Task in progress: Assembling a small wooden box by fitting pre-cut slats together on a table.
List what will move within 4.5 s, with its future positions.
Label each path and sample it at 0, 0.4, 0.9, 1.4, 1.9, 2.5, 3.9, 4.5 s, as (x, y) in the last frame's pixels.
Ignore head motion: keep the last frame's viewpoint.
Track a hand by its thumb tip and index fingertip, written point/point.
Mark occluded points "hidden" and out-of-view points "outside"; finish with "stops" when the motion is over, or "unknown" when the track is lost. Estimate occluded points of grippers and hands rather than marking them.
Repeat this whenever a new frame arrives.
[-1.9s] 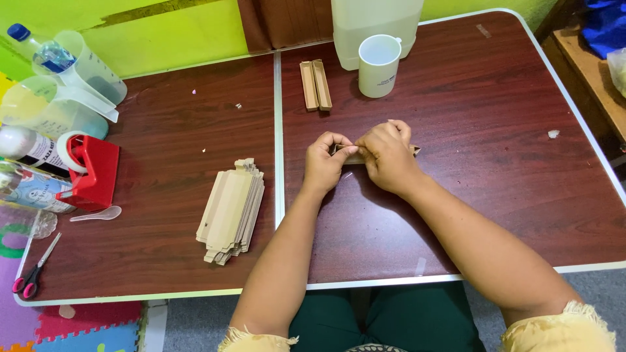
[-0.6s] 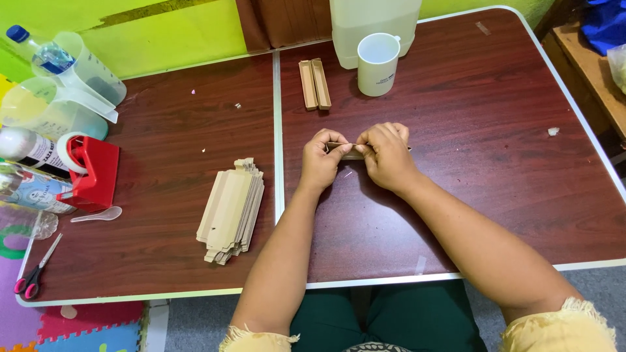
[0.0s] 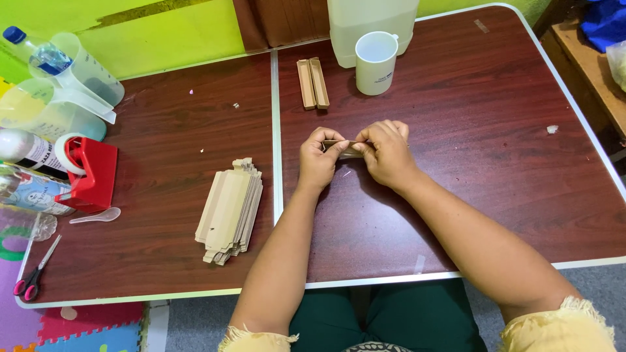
left hand: (349, 143)/(344, 141) (350, 144)/(346, 142) (348, 142)/(344, 141) (345, 141)/(340, 138) (348, 140)/(342, 122) (347, 142)/(349, 144) stops

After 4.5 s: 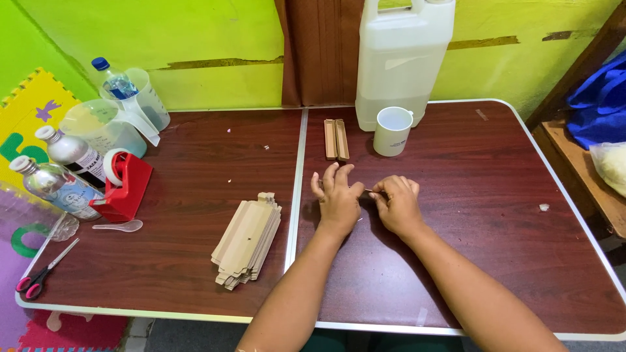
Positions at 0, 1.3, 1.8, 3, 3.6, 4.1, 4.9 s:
left hand: (358, 189)/(360, 191) (358, 188)/(359, 189) (355, 186)/(354, 188) (360, 192)/(363, 193) (356, 187)/(355, 188) (357, 188)/(356, 189) (350, 184)/(345, 185)

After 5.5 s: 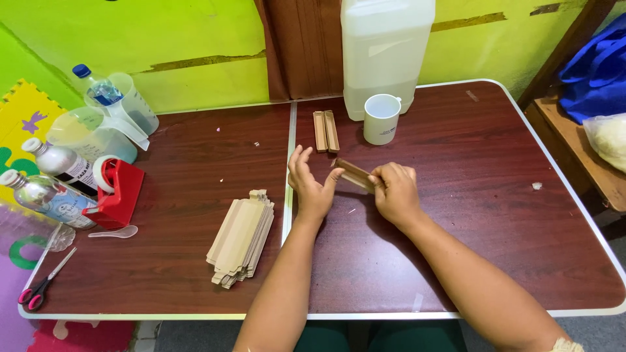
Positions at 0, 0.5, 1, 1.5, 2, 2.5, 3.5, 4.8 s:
left hand: (343, 170)/(316, 151) (355, 175)/(360, 180) (349, 172)/(356, 174) (351, 174)/(353, 170) (352, 177)/(352, 170) (346, 170)/(359, 174) (348, 178)/(352, 182) (348, 181)/(350, 183)
right hand: (371, 178)/(374, 178) (369, 178)/(371, 170) (371, 177)/(367, 171) (375, 174)/(367, 173) (369, 178)/(362, 175) (368, 178)/(362, 168) (363, 185)/(362, 171) (356, 191)/(353, 174)

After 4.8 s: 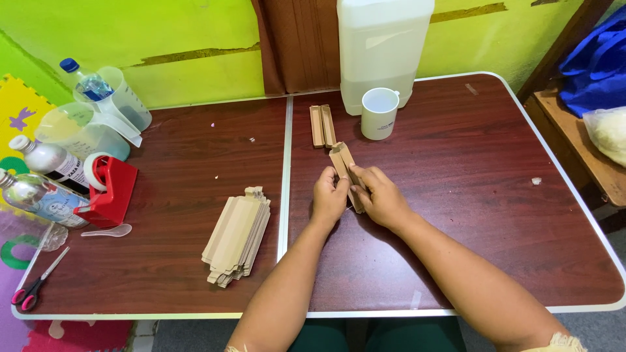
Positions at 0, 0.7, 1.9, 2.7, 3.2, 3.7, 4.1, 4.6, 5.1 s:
left hand: (346, 177)/(348, 179) (347, 177)/(349, 178) (352, 178)/(351, 177) (356, 185)/(350, 174) (357, 189)/(348, 174) (352, 182)/(349, 180) (343, 171)/(345, 179) (335, 167)/(339, 178) (342, 177)/(343, 170)

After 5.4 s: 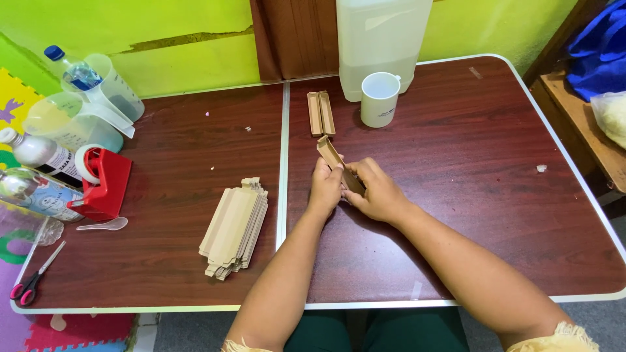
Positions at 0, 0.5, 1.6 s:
left hand: (339, 166)/(341, 156) (336, 166)/(341, 158) (328, 150)/(341, 141)

